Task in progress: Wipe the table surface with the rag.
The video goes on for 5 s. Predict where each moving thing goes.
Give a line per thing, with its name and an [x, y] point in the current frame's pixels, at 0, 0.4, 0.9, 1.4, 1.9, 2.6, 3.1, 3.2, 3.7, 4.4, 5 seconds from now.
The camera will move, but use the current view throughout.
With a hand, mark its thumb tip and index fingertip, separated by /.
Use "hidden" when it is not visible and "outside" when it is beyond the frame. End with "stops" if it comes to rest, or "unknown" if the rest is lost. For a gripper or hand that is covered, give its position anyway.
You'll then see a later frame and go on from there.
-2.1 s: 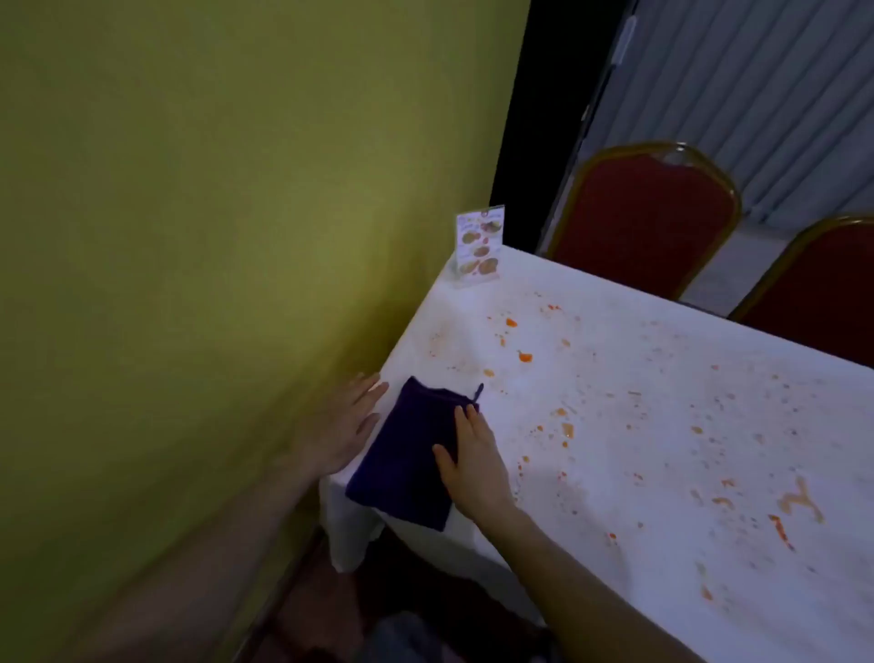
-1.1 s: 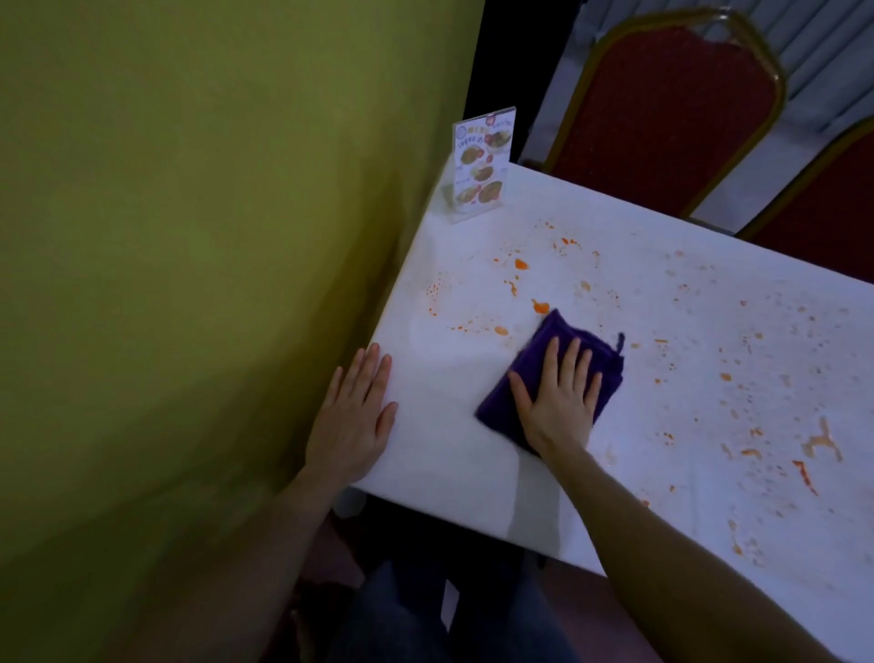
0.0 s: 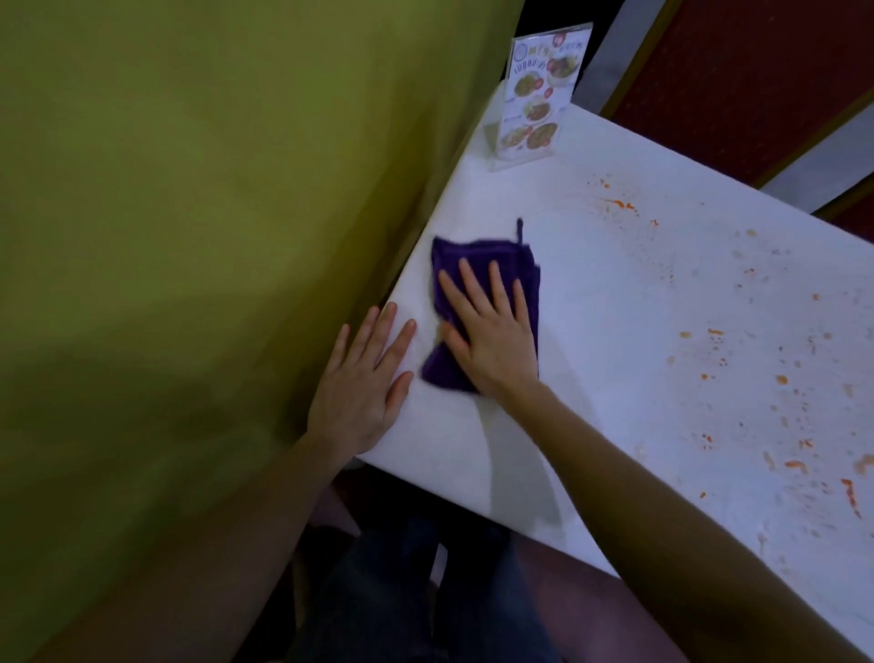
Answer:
purple rag: [482, 313] [583, 277] [547, 349] [509, 269] [570, 351] [517, 371] [605, 346] [549, 368] [540, 242] [531, 251] [483, 272]
right hand: [448, 323]/[451, 278] [549, 266]/[571, 236] [516, 356]/[521, 314] [474, 269]/[487, 231] [573, 356]/[595, 315] [501, 404]/[474, 363] [567, 357]/[567, 312] [515, 388]/[503, 343] [506, 241]/[511, 205] [496, 246]/[509, 210] [449, 279]/[451, 239]

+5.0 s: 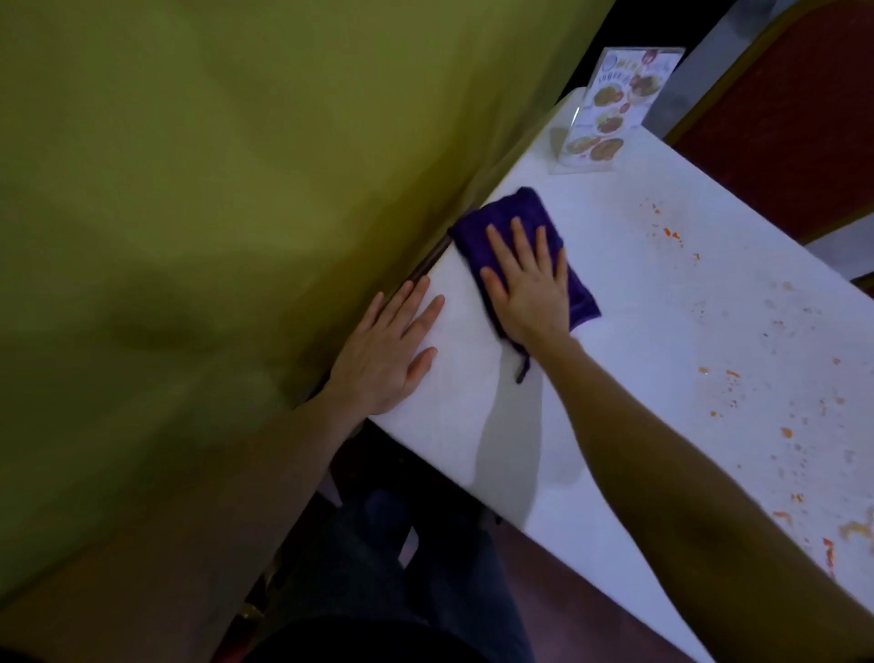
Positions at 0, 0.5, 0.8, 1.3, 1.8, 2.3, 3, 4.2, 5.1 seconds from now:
purple rag: [523, 269] [584, 351] [647, 237] [683, 316] [766, 277] [632, 341] [613, 342] [735, 517] [703, 459]
left hand: [432, 347]/[434, 296] [499, 304]/[504, 259] [535, 292]/[537, 247] [537, 290]/[541, 245] [535, 290]/[542, 245] [537, 290]/[540, 245] [537, 292]/[541, 245] [525, 396]/[536, 345] [524, 398]/[538, 347]
right hand: [489, 269]/[499, 232] [550, 349]/[560, 311] [620, 230]/[633, 200] [646, 307]/[665, 279] [739, 256]/[765, 239] [597, 347]/[612, 309] [578, 335]/[603, 305] [703, 482]/[741, 470] [669, 425]/[708, 411]

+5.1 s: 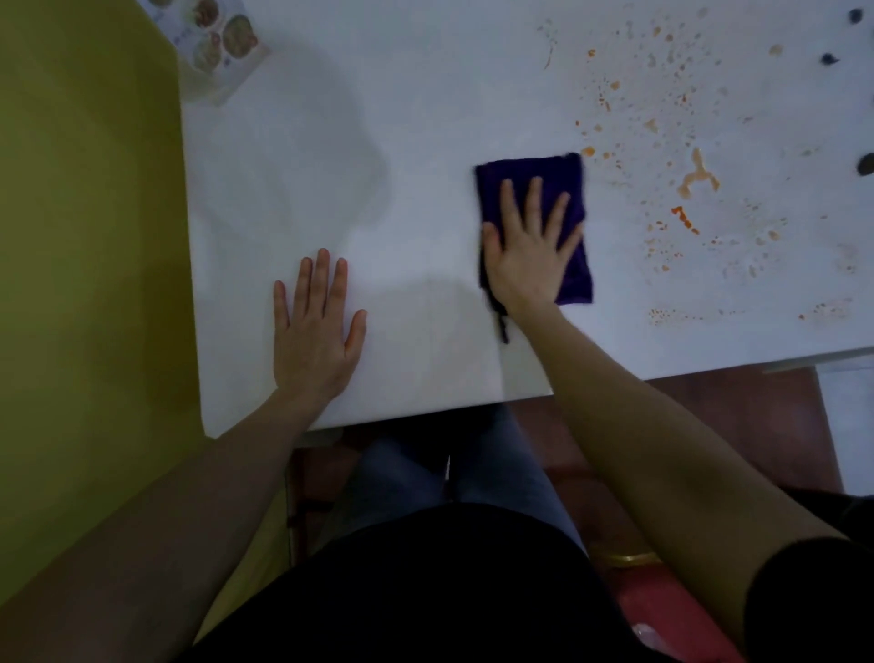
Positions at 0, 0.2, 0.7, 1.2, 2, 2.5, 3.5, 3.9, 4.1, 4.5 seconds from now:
purple rag: [534, 232] [497, 295] [734, 285] [628, 230] [595, 229] [672, 169] [617, 240] [691, 283] [596, 264] [688, 177]
left hand: [356, 313]/[334, 263] [370, 309]/[351, 259] [517, 259]/[495, 215] [520, 260]/[496, 214] [492, 222]/[471, 185] [481, 212]/[461, 169] stops
right hand: [489, 230]/[511, 190] [455, 309]/[466, 262] [695, 281]/[717, 245] [593, 244]/[595, 202] [563, 252]/[561, 207] [629, 166]/[647, 128] [587, 261]/[586, 216] [654, 293]/[658, 253] [570, 286]/[555, 249] [662, 174]/[673, 138]

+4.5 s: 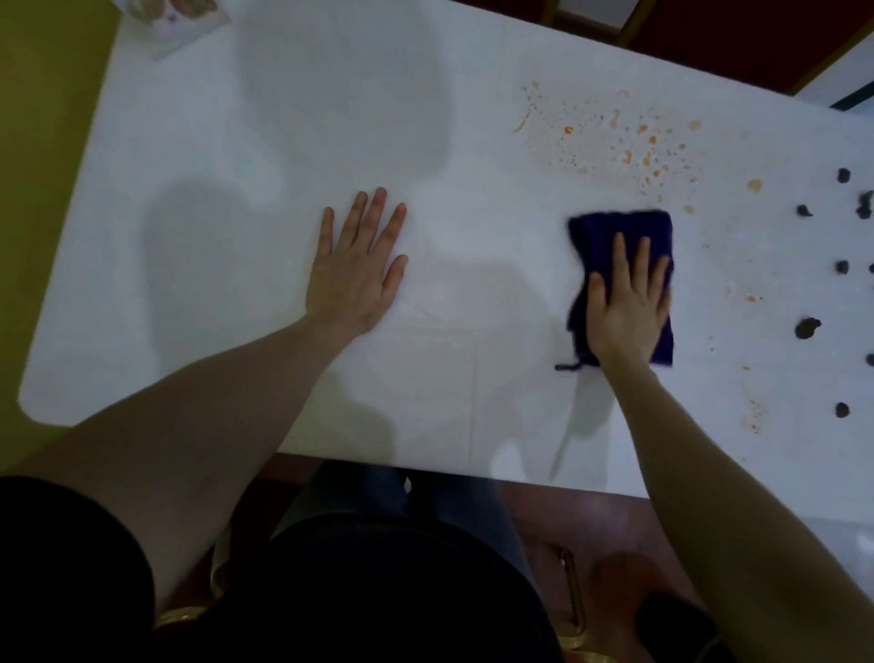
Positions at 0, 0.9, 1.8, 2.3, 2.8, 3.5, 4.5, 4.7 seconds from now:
purple rag: [623, 288] [599, 250] [673, 169] [527, 156] [621, 244] [645, 253] [541, 232] [602, 165]
left hand: [398, 255]/[394, 207] [330, 241]/[327, 194] [434, 155]/[428, 111] stops
right hand: [596, 277]/[621, 244] [568, 242]/[594, 211] [647, 156]/[671, 126] [501, 171]/[502, 132] [585, 245]/[608, 210] [614, 252]/[638, 220] [507, 247]/[516, 206] [572, 172]/[589, 136]

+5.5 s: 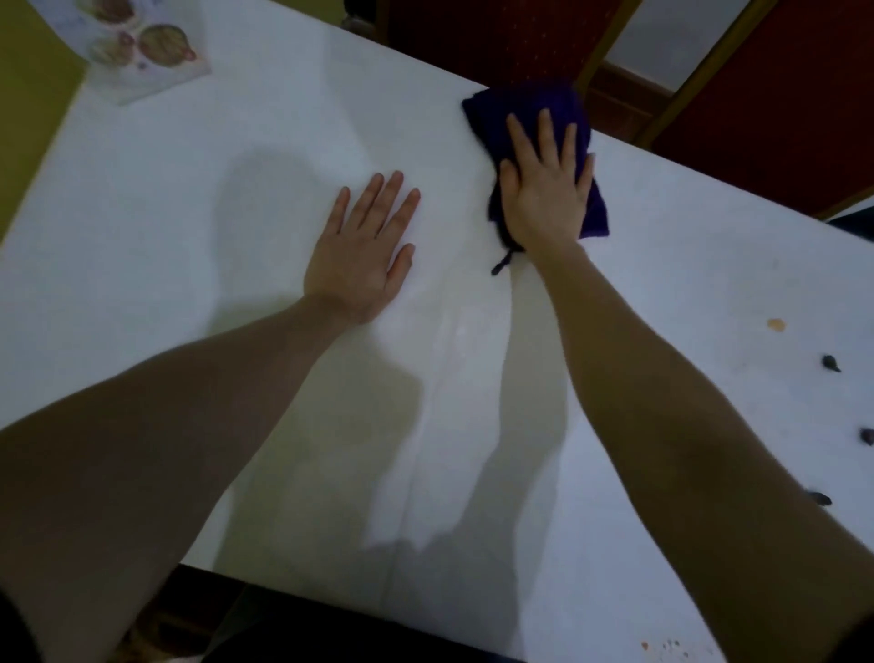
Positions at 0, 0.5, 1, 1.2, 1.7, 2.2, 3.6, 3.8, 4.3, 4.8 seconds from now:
purple rag: [537, 165] [636, 315] [634, 215] [693, 301] [457, 412] [564, 426] [725, 493] [678, 561] [726, 558] [774, 645]
left hand: [406, 243]/[408, 192] [406, 243]/[406, 192] [407, 245]/[408, 192] [407, 244]/[409, 192] [404, 249]/[412, 195] [436, 349]/[446, 296] [586, 440]/[591, 384] stops
right hand: [510, 166]/[519, 127] [597, 303]/[636, 274] [600, 211]/[627, 177] [658, 285]/[698, 260] [417, 425]/[444, 378] [523, 411]/[566, 379] [685, 493]/[711, 451] [639, 578]/[662, 530] [678, 558]/[712, 516] [732, 647]/[751, 597]

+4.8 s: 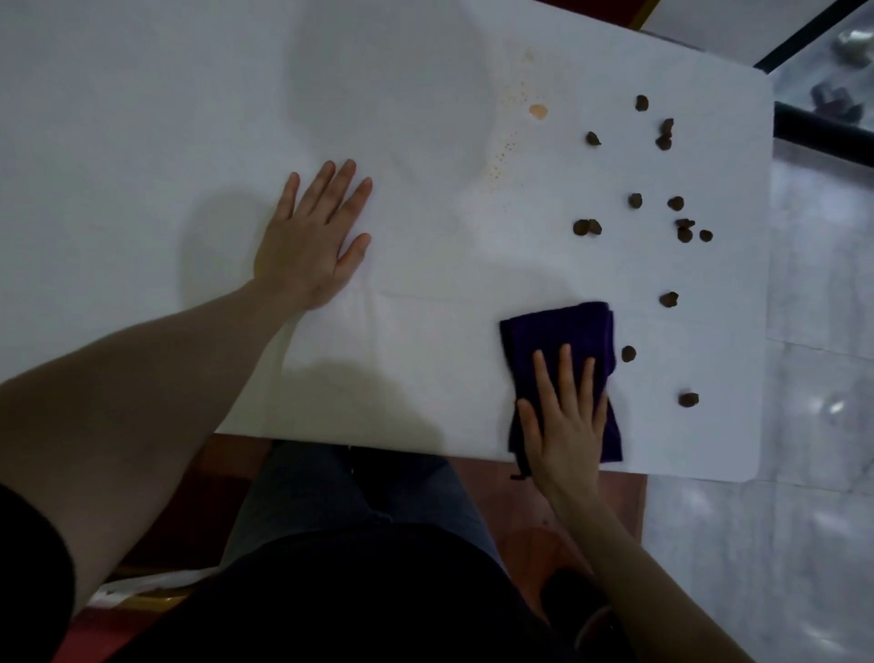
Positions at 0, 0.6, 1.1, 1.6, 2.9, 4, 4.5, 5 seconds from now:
purple rag: [561, 385] [555, 234] [434, 210] [515, 216] [553, 81] [439, 158] [546, 198] [292, 181]
left hand: [363, 233]/[361, 181] [357, 231]/[363, 181] [330, 176]/[342, 133] [358, 81]/[355, 33] [355, 80]/[356, 33] [355, 84]/[358, 37] [304, 111]/[304, 61] [206, 234]/[180, 184]
right hand: [528, 398]/[543, 354] [531, 239]/[543, 201] [408, 229]/[408, 187] [484, 224]/[502, 185] [527, 82]/[546, 49] [405, 174]/[423, 131] [509, 188]/[542, 157] [262, 215]/[252, 170]

